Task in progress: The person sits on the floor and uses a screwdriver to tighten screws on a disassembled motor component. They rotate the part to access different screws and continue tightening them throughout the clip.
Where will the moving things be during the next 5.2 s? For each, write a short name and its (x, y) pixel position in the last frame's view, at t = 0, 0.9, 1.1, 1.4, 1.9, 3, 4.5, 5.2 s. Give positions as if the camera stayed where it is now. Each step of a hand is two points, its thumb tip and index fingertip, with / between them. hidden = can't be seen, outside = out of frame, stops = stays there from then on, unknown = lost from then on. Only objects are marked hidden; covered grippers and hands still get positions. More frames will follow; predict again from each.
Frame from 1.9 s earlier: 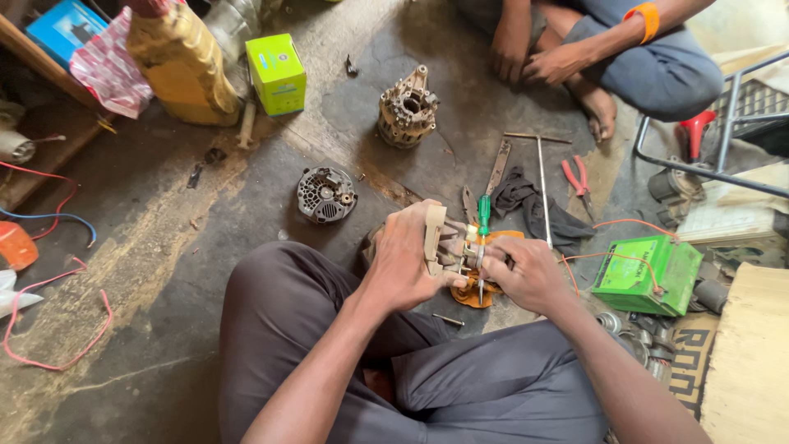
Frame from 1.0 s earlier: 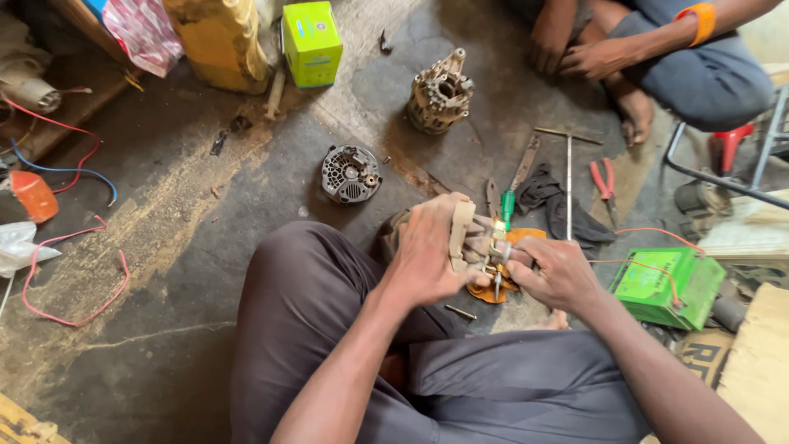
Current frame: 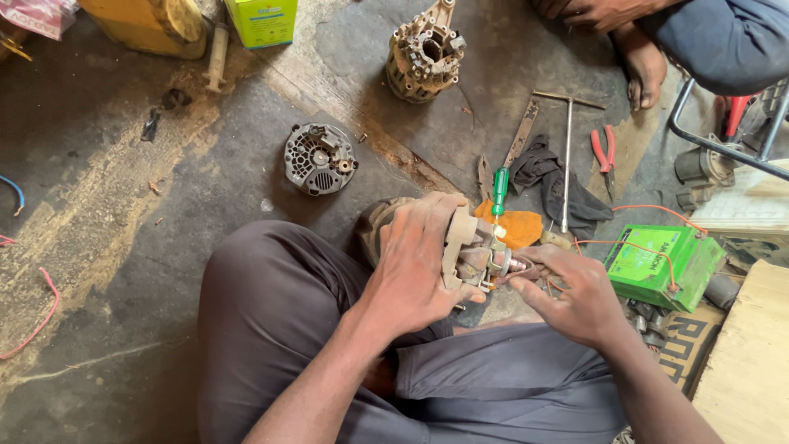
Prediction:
left hand: (483, 301)/(459, 196) (483, 305)/(459, 200) (483, 305)/(458, 200) (481, 305)/(458, 199) (480, 304)/(461, 201) (480, 302)/(465, 208) (477, 313)/(469, 216) (477, 311)/(460, 215)
right hand: (520, 283)/(521, 256) (515, 286)/(525, 268) (519, 281)/(515, 275) (518, 283)/(524, 252) (509, 281)/(521, 252) (517, 276)/(520, 257) (512, 288)/(522, 266) (506, 293)/(527, 250)

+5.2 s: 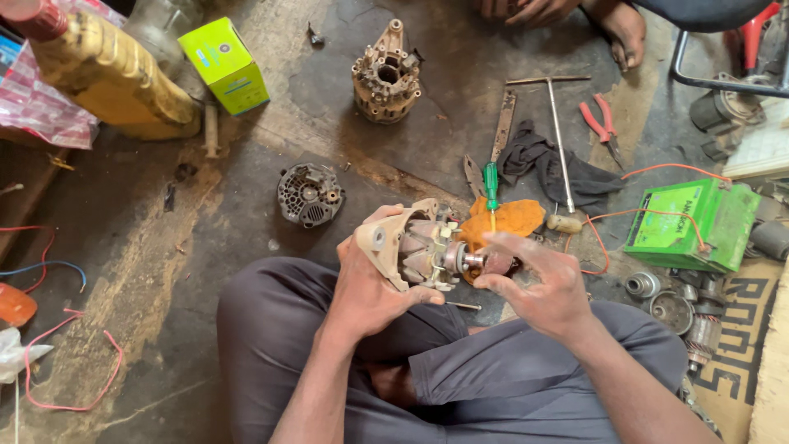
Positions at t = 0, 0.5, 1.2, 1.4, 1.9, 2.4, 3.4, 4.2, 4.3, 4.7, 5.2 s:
alternator rotor in beige metal housing: (414, 250) (414, 252) (412, 251) (412, 252) (413, 253) (418, 253) (434, 258) (421, 256) (422, 256) (431, 256) (432, 259)
small piece of reddish sandpaper: (498, 261) (488, 262) (484, 257) (482, 259) (481, 262) hidden hidden (480, 266) (483, 267) (491, 274) hidden
right hand: (479, 281)/(487, 235) (481, 277)/(482, 250) (478, 275)/(481, 246) (478, 277)/(480, 246) (481, 281)/(484, 254) (483, 260)/(490, 285) (490, 279)/(501, 281) (479, 282)/(482, 256) (482, 284)/(484, 259) (487, 256)/(485, 278) (490, 285)/(501, 274)

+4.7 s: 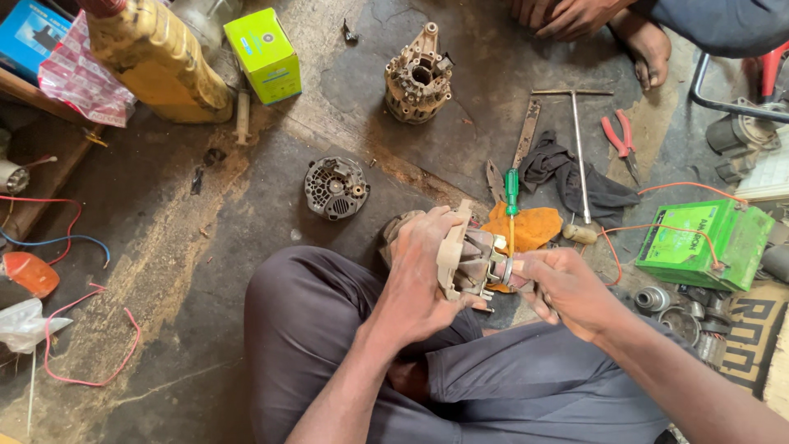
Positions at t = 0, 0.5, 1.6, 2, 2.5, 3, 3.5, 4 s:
right hand: (516, 262)/(512, 283) (517, 291)/(529, 281) (513, 278)/(515, 303) (514, 294)/(525, 289) (524, 265)/(521, 291) (512, 280)/(517, 298) (518, 271)/(516, 294) (509, 286)/(515, 283)

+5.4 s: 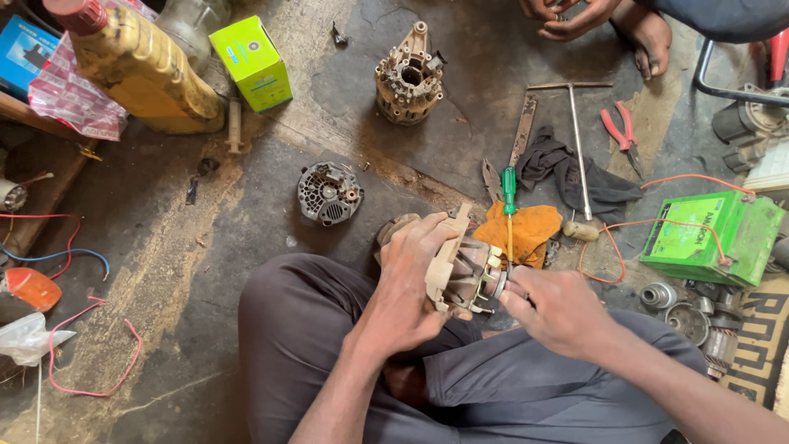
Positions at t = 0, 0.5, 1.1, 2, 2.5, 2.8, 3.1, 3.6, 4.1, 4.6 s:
right hand: (501, 297)/(514, 293) (516, 283)/(514, 309) (516, 301)/(514, 292) (504, 293)/(505, 286) (508, 296)/(519, 284) (519, 279)/(520, 287) (532, 285)/(528, 278) (511, 290)/(515, 273) (514, 287)/(517, 275) (520, 279)/(518, 294)

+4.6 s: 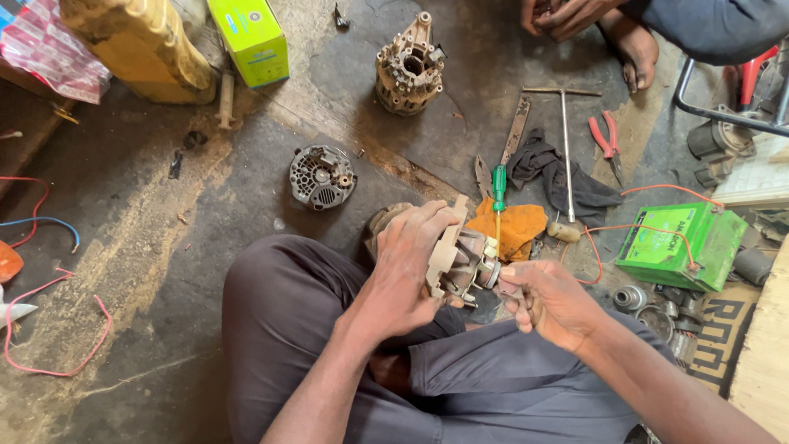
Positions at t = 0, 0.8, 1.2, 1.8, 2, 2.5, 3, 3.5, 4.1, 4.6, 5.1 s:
small piece of reddish sandpaper: (508, 287) (502, 290) (506, 294) (514, 282) (511, 282) (510, 289) (512, 287) (514, 284) (509, 287) (509, 297) (598, 264)
left hand: (457, 299)/(452, 214) (454, 298)/(454, 214) (464, 302)/(455, 214) (460, 298)/(449, 210) (462, 300)/(449, 209) (458, 294)/(452, 210) (455, 298)/(455, 216) (455, 298)/(455, 216) (456, 304)/(458, 220) (440, 294)/(450, 212) (458, 290)/(458, 211)
right hand: (508, 272)/(505, 288) (508, 282)/(508, 267) (509, 276)/(500, 285) (511, 295)/(520, 270) (508, 292)/(515, 269) (511, 274)/(504, 277) (504, 294)/(512, 274) (506, 297)/(509, 275) (500, 296)/(504, 301) (516, 273)/(511, 296) (616, 258)/(596, 267)

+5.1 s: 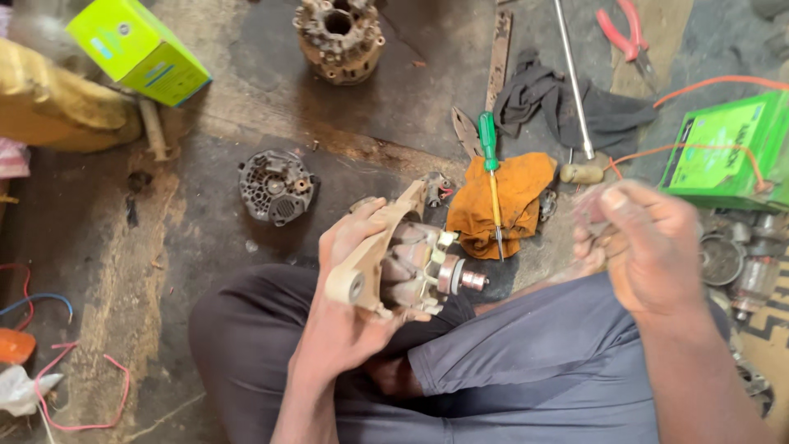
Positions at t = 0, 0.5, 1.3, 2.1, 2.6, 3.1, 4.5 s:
alternator rotor in beige metal housing: (404, 261) (411, 264) (409, 263) (407, 266) (401, 258) (392, 260) (398, 245)
small piece of reddish sandpaper: (593, 210) (600, 211) (596, 215) (539, 346) hidden hidden (508, 299)
left hand: (417, 302)/(382, 221) (415, 309)/(391, 225) (408, 313)/(393, 229) (409, 312)/(390, 232) (402, 311)/(382, 223) (393, 309)/(369, 224) (416, 301)/(369, 202)
right hand: (613, 199)/(592, 213) (616, 207)/(600, 213) (609, 208)/(593, 217) (539, 337)/(556, 326) (523, 357)/(533, 347) (637, 250)/(590, 254) (513, 276)/(499, 304)

